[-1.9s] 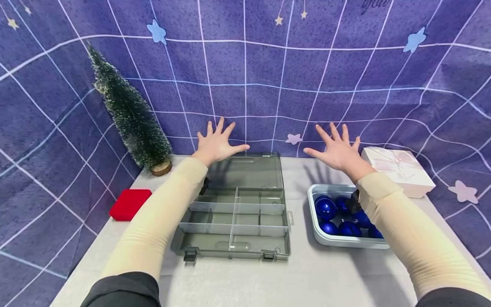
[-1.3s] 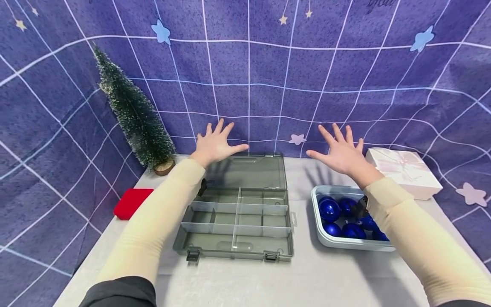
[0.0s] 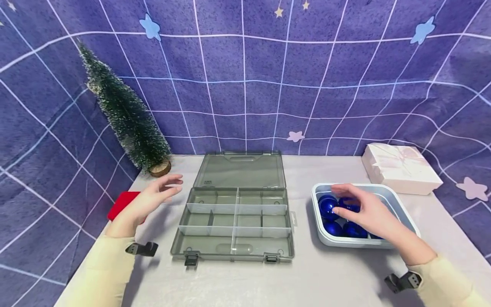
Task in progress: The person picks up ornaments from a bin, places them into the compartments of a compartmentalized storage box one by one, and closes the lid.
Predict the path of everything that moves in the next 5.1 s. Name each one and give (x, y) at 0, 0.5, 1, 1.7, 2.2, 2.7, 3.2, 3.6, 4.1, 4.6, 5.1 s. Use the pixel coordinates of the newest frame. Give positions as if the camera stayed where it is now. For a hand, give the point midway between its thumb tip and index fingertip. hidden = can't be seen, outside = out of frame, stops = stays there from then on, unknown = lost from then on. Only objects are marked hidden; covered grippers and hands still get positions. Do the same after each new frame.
glossy blue ball ornament: (329, 209) (329, 208) (330, 204) (286, 181) (238, 179) (219, 189) (216, 196) (216, 199) stops
left hand: (177, 182) (178, 204) (180, 209) stops
right hand: (327, 197) (322, 206) (325, 202) (282, 179) (234, 178) (214, 188) (210, 194) (210, 193) (224, 178) (268, 176) (327, 182)

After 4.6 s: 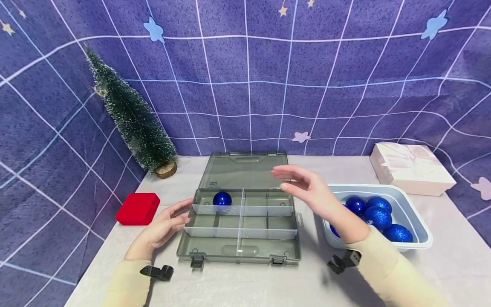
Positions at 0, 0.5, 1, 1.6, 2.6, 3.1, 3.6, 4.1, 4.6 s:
glittery blue ball ornament: (378, 218) (378, 218) (378, 218) (379, 216) (317, 192) (277, 193) (269, 195) (258, 202) (253, 201)
right hand: (273, 178) (334, 183) (369, 202) (370, 214) (314, 189) (272, 189) (263, 191) (260, 198) (265, 192)

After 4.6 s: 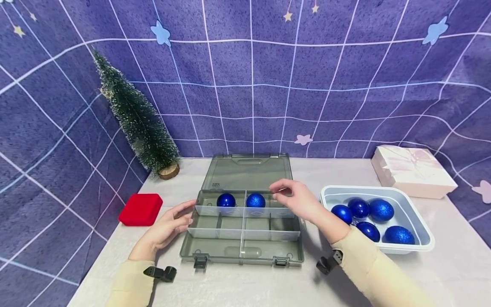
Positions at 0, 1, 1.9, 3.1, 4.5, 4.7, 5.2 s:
satin blue ball ornament: (342, 214) (342, 214) (338, 212) (304, 193) (210, 215) (209, 216) (204, 220)
right hand: (268, 193) (343, 201) (332, 211) (302, 190) (205, 212) stops

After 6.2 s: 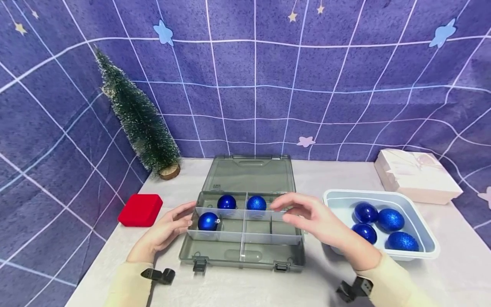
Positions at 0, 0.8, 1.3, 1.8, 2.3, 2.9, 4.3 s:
satin blue ball ornament: (345, 237) (345, 237) (345, 235) (345, 220) (328, 203) (261, 210) (230, 220)
right hand: (274, 212) (335, 225) (335, 234) (341, 216) (326, 201) (258, 208) (223, 216)

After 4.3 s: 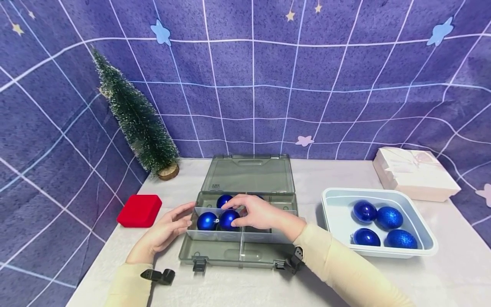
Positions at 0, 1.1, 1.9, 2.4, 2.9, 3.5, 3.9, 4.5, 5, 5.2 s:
glossy blue ball ornament: (364, 211) (364, 211) (364, 211) (364, 211) (363, 215) (341, 200) (308, 202) (265, 213) (259, 220) (258, 221)
right hand: (222, 216) (309, 193) (364, 200) (358, 208) (356, 212) (341, 197) (308, 200) (262, 210) (255, 218) (254, 219)

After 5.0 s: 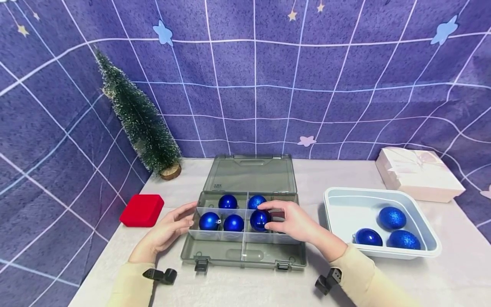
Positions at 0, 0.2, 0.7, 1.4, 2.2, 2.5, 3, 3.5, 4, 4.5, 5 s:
glossy blue ball ornament: (369, 238) (369, 238) (369, 238) (369, 238) (369, 238) (368, 237) (368, 232) (358, 215) (341, 205) (305, 206) (287, 218)
right hand: (257, 218) (256, 219) (264, 210) (330, 199) (362, 224) (364, 234) (363, 228) (355, 212) (338, 202) (303, 203) (283, 216)

